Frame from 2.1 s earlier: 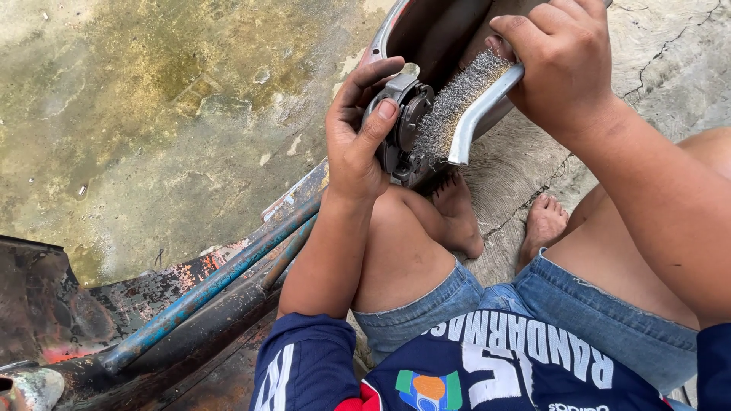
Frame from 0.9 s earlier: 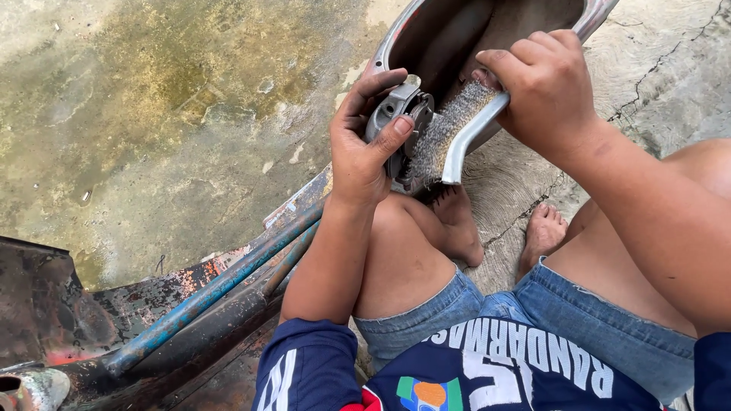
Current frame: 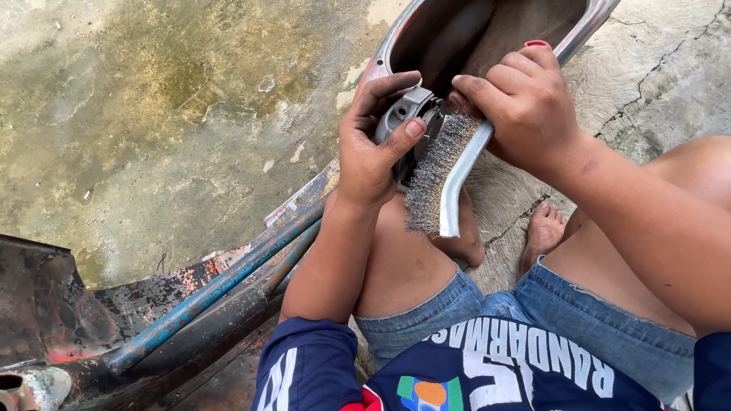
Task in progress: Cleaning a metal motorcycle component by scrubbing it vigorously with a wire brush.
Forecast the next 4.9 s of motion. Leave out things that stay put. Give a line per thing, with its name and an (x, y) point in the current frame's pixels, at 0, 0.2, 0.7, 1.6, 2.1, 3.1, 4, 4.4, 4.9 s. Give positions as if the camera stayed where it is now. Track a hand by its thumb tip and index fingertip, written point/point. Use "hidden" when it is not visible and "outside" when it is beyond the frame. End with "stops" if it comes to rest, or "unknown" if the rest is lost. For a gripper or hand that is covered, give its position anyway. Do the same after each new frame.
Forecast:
wire brush with red handle: (459, 156) (467, 135) (480, 105) (488, 75) (467, 120) (473, 100) (463, 134) (473, 116) (459, 147)
round metal motorcycle component with spring: (411, 132) (410, 132) (409, 132) (390, 124) (403, 122) (403, 126) (409, 127) stops
left hand: (423, 124)/(414, 79) (420, 123)/(411, 79) (412, 116)/(407, 77) (375, 113)/(373, 72) (394, 117)/(388, 75) (401, 115)/(392, 75) (410, 123)/(404, 80) stops
right hand: (454, 87)/(458, 82) (462, 71)/(469, 68) (486, 45)/(490, 47) (517, 43)/(509, 30) (473, 65)/(475, 58) (481, 44)/(485, 43) (462, 66)/(465, 60) (477, 55)/(481, 52) (456, 78)/(455, 73)

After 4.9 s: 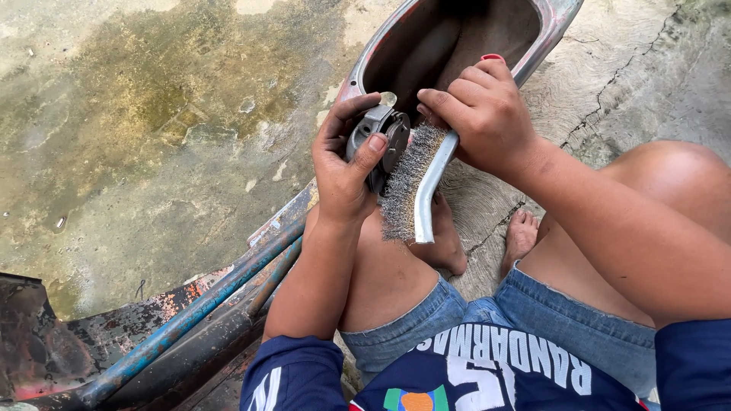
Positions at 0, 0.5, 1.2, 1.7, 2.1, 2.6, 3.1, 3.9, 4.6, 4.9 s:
wire brush with red handle: (429, 161) (430, 160) (436, 149) (437, 145) (439, 144) (445, 129) (448, 121) (433, 151) stops
right hand: (423, 98)/(422, 93) (424, 97)/(423, 91) (429, 91)/(431, 86) (433, 89)/(436, 82) (435, 92)/(437, 87) (443, 75)/(445, 73) (448, 71)/(451, 70) (428, 96)/(431, 92) (427, 97)/(430, 89) (427, 94)/(431, 86)

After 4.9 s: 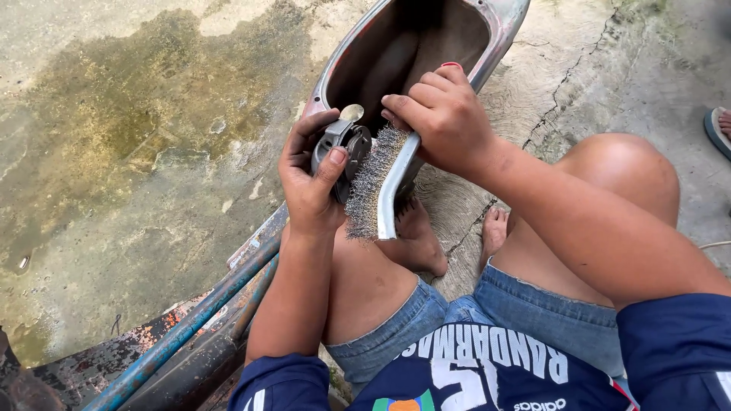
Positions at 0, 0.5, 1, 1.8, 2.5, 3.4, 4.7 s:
wire brush with red handle: (392, 161) (391, 160) (391, 161) (391, 164) (388, 165) (399, 134) (400, 150)
left hand: (342, 152)/(334, 117) (341, 151)/(333, 117) (342, 150)/(334, 117) (343, 152)/(336, 118) (329, 147)/(324, 113) (327, 146)/(326, 118) (339, 146)/(332, 114)
right hand: (384, 107)/(387, 99) (384, 106)/(387, 100) (384, 106)/(387, 101) (380, 111)/(382, 106) (378, 113)/(381, 103) (394, 89)/(398, 86) (385, 102)/(391, 96)

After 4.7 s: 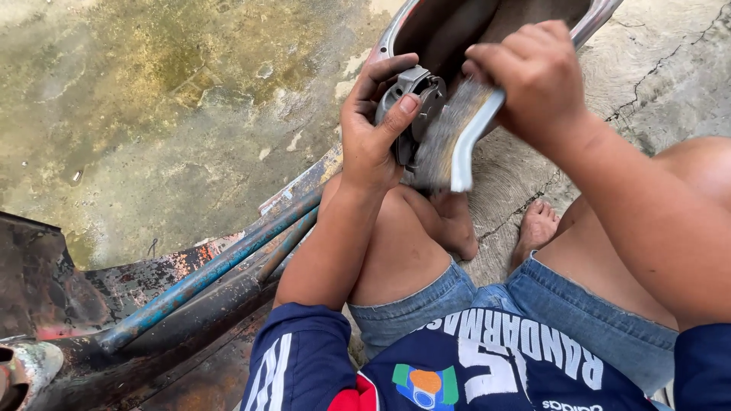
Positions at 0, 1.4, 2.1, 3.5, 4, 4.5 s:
wire brush with red handle: (468, 116) (468, 119) (465, 128) (482, 99) (468, 122) (467, 106)
right hand: (465, 58)/(472, 52) (465, 73)/(468, 63) (459, 69)/(461, 65) (483, 44)/(489, 41) (461, 67)/(468, 61) (472, 59)/(476, 56)

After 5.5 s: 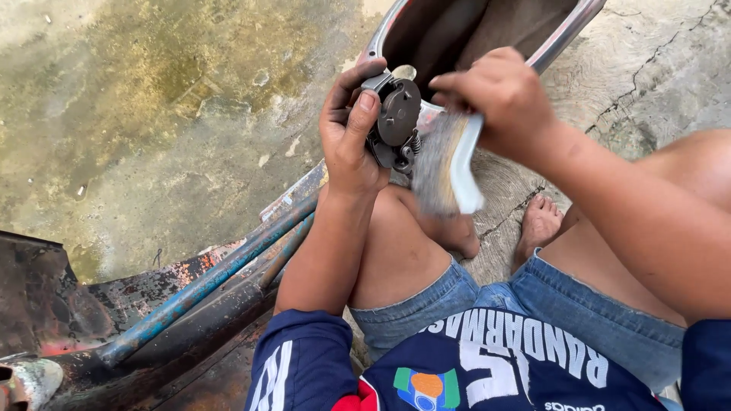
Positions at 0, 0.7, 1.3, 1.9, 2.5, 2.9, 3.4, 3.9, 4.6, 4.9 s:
wire brush with red handle: (456, 144) (474, 107) (453, 89) (433, 125) (424, 135) (421, 115) (450, 119) (462, 102) (453, 107) (463, 88)
round metal motorcycle component with spring: (394, 120) (392, 123) (389, 120) (376, 112) (382, 107) (361, 103) (394, 108) (398, 117) (395, 114) (390, 115)
left hand: (372, 97)/(378, 68) (360, 96)/(374, 68) (367, 89)/(374, 64) (351, 104)/(348, 58) (344, 85)/(368, 62) (323, 80)/(345, 60) (368, 84)/(386, 66) (374, 90)/(386, 67) (358, 86)/(385, 66) (355, 82)/(381, 61)
right hand: (436, 95)/(435, 86) (458, 59)/(456, 57) (473, 46)/(476, 52) (474, 114)/(445, 72) (466, 121)/(441, 84) (468, 107)/(444, 77) (477, 78)/(463, 66) (472, 54)/(462, 57) (490, 65)/(471, 60) unknown

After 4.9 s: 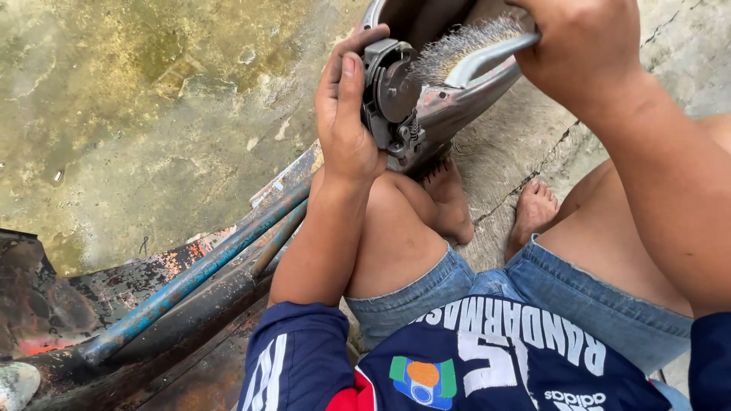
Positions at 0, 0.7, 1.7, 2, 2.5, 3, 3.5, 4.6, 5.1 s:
wire brush with red handle: (466, 67) (504, 0) (417, 48) (416, 44) (428, 117) (414, 52) (434, 85) (425, 17) (411, 94)
round metal motorcycle component with spring: (391, 96) (378, 86) (377, 95) (381, 106) (335, 85) (397, 114) (350, 87) (398, 97) (367, 101)
left hand: (352, 58)/(381, 34) (344, 71)/(342, 50) (330, 62)/(349, 35) (336, 67)/(355, 32) (280, 65)/(321, 30) (346, 74)/(375, 53) (295, 68)/(341, 36) (350, 61)/(355, 46) (319, 60)/(352, 33)

